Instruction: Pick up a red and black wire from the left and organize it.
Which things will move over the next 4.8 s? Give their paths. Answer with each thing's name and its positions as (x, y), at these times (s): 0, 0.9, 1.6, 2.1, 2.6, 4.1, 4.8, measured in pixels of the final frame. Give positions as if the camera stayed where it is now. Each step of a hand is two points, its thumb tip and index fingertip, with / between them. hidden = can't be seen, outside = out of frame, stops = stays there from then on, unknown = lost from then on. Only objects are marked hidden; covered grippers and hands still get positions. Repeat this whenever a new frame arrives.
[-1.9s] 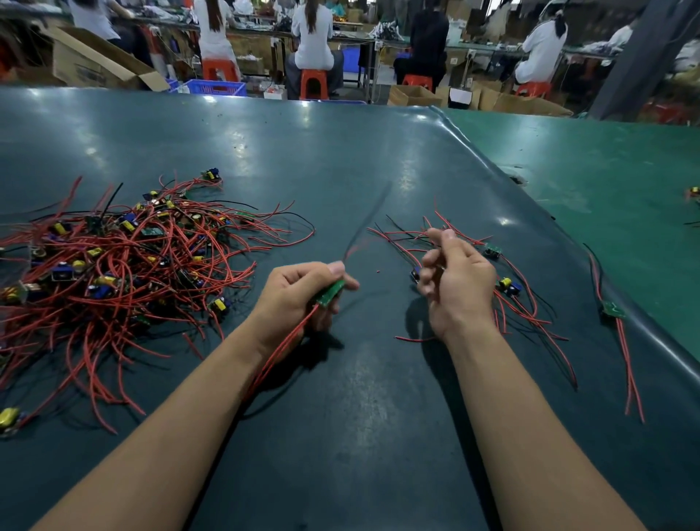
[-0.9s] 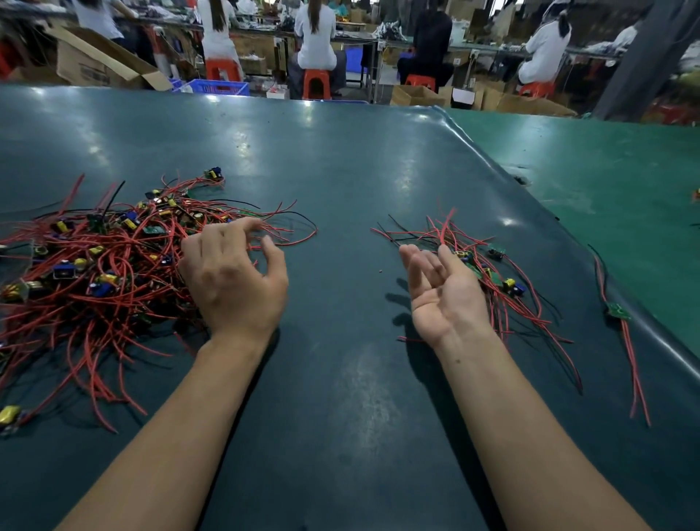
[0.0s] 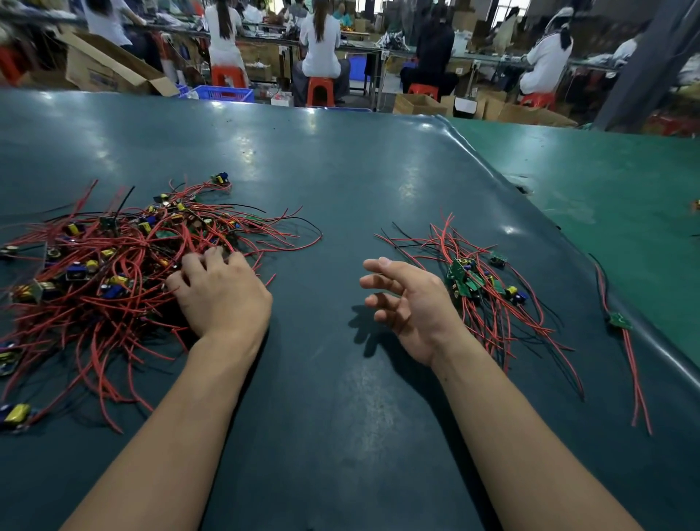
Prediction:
small circuit board with red and black wires: hidden (364, 265) (350, 259) (342, 274) (347, 309) (345, 268) (353, 281)
left hand: (245, 274)/(231, 267) (350, 274)/(345, 263) (341, 265)/(345, 252) (336, 265)/(350, 265) (360, 296)/(355, 300) (335, 252)/(331, 267) (361, 283)/(355, 280)
right hand: (376, 262)/(363, 266) (382, 258)/(369, 259) (373, 256)/(363, 253) (353, 271)/(348, 257) (378, 252)/(364, 269) (360, 263)/(355, 270) (380, 258)/(375, 269)

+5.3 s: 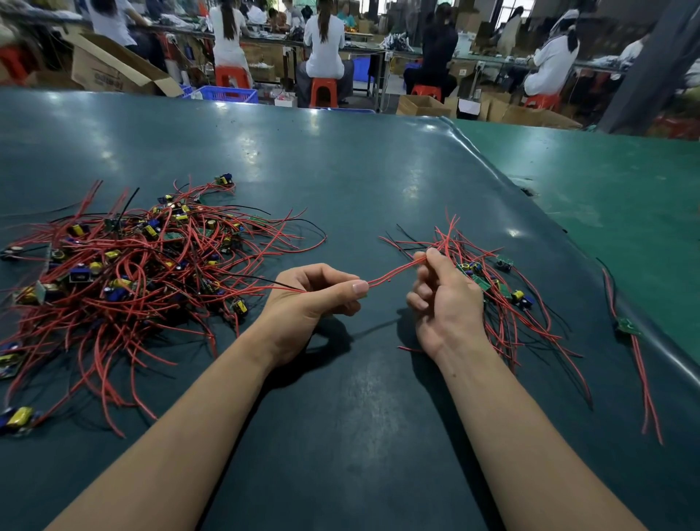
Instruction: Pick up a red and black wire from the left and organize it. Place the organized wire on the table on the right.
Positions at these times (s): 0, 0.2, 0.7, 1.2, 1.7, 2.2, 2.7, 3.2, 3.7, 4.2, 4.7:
small circuit board with red and black wires: (359, 288) (360, 289) (359, 289) (354, 283) (330, 264) (362, 262) (370, 263) (367, 273) (332, 246) (366, 266) (479, 244)
left hand: (368, 291)/(363, 289) (369, 293)/(365, 290) (363, 289)/(361, 289) (359, 286)/(355, 285) (329, 252)/(324, 255) (361, 273)/(367, 259) (353, 271)/(356, 256) (366, 286)/(361, 264) (329, 258)/(324, 239) (343, 267)/(355, 254) (257, 235)/(253, 240)
right hand: (425, 250)/(418, 257) (433, 251)/(432, 264) (450, 249)/(448, 259) (384, 259)/(383, 269) (416, 250)/(448, 226) (354, 277)/(355, 251) (374, 251)/(360, 247) (377, 251)/(358, 245) (434, 231)/(417, 241) (368, 260)/(357, 289) (468, 233)/(446, 261)

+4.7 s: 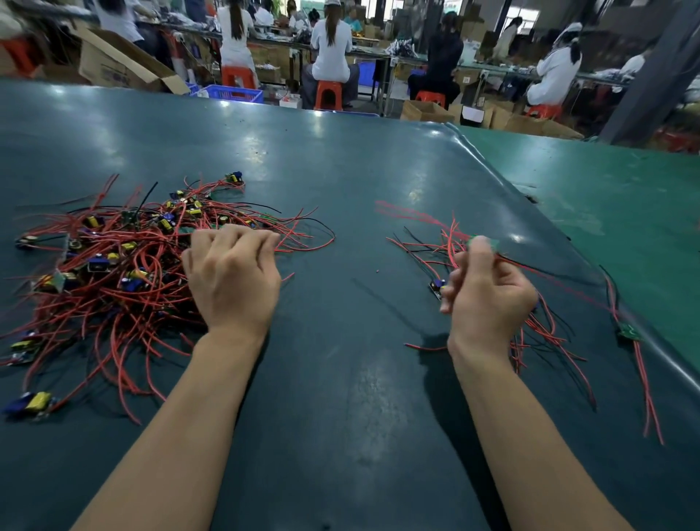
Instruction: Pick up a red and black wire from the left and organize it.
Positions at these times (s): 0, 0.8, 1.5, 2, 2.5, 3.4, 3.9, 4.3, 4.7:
small circuit board with red and black wires: hidden (297, 240) (358, 271) (353, 268) (371, 263) (367, 269) (346, 255) (361, 270) (360, 280)
left hand: (271, 231)/(266, 236) (305, 236)/(304, 232) (357, 271)/(364, 272) (346, 251)/(354, 291) (362, 261)/(363, 267) (355, 263)/(359, 269) (336, 255)/(341, 255) (346, 272)/(357, 264) (376, 294)/(371, 269)
right hand: (478, 236)/(456, 262) (359, 280)/(357, 291) (357, 292)/(350, 256) (380, 265)/(379, 265) (381, 263)/(384, 256) (385, 257)/(365, 264) (380, 269)/(372, 248) (385, 262)/(384, 260) (367, 274)/(365, 259)

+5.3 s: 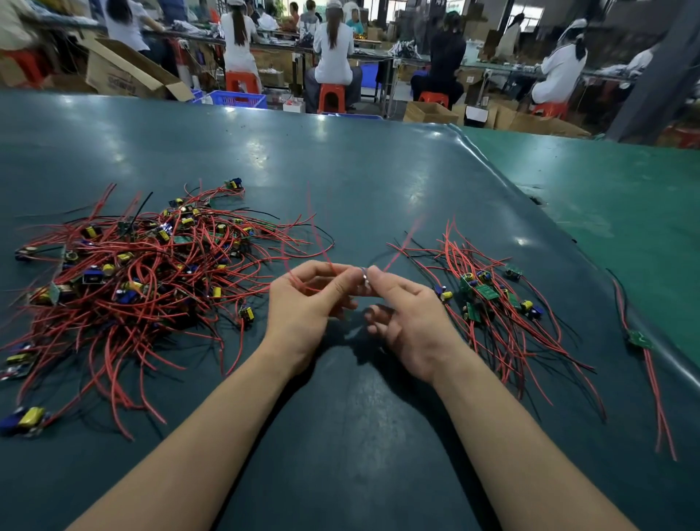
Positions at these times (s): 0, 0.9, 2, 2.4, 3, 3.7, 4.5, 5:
left hand: (359, 274)/(353, 274) (348, 271)/(346, 274) (360, 281)/(353, 288) (361, 284)/(356, 290) (356, 277)/(348, 285) (361, 279)/(347, 292) (353, 278)/(346, 292) (349, 275)/(341, 290)
right hand: (366, 274)/(353, 280) (390, 260)/(379, 276) (434, 263)/(436, 255) (451, 254)/(434, 257) (376, 276)/(372, 282) (405, 257)/(396, 263) (441, 262)/(439, 260) (453, 255)/(455, 260)

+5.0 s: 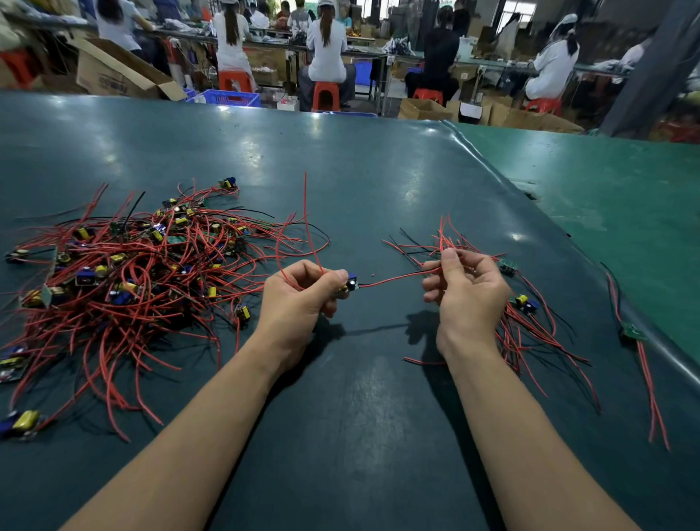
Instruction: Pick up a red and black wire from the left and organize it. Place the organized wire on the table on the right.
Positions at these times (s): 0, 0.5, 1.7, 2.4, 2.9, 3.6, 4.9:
small circuit board with red and black wires: (348, 285) (345, 274) (347, 317) (343, 322) (341, 323) (340, 315) (469, 263)
left hand: (345, 273)/(337, 288) (338, 261)/(335, 269) (361, 288)/(378, 316) (362, 302)/(372, 330) (362, 304)/(372, 332) (360, 292)/(372, 320) (286, 244)/(304, 255)
right hand: (448, 252)/(451, 256) (368, 269)/(360, 264) (368, 270)/(360, 276) (412, 246)/(399, 265) (434, 242)/(429, 258) (382, 263)/(370, 274) (435, 252)/(441, 254)

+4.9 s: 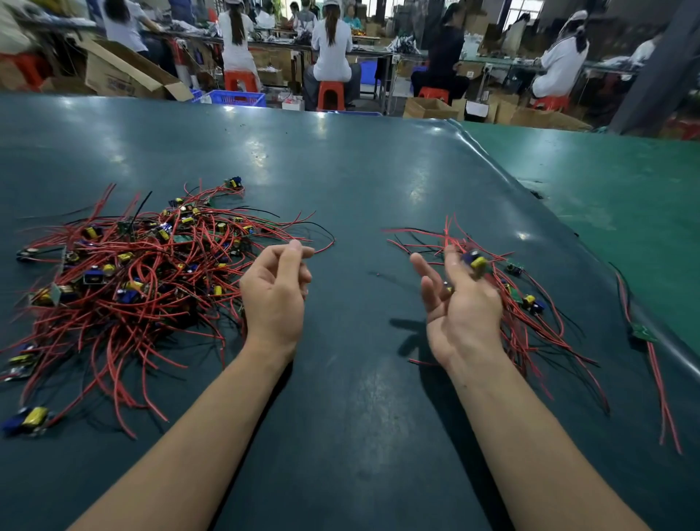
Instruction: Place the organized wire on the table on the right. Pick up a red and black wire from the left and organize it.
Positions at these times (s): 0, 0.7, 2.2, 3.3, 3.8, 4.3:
small circuit board with red and black wires: hidden hidden hidden (185, 232) (244, 237) (368, 293)
left hand: (292, 243)/(310, 255) (282, 274)/(270, 260) (225, 271)/(198, 248) (204, 241)/(167, 220) (245, 230)/(233, 211) (367, 289)/(364, 274)
right hand: (441, 252)/(448, 254) (411, 262)/(399, 266) (376, 276)/(367, 284) (381, 279)/(373, 287) (379, 280)/(370, 288) (369, 267)/(345, 284)

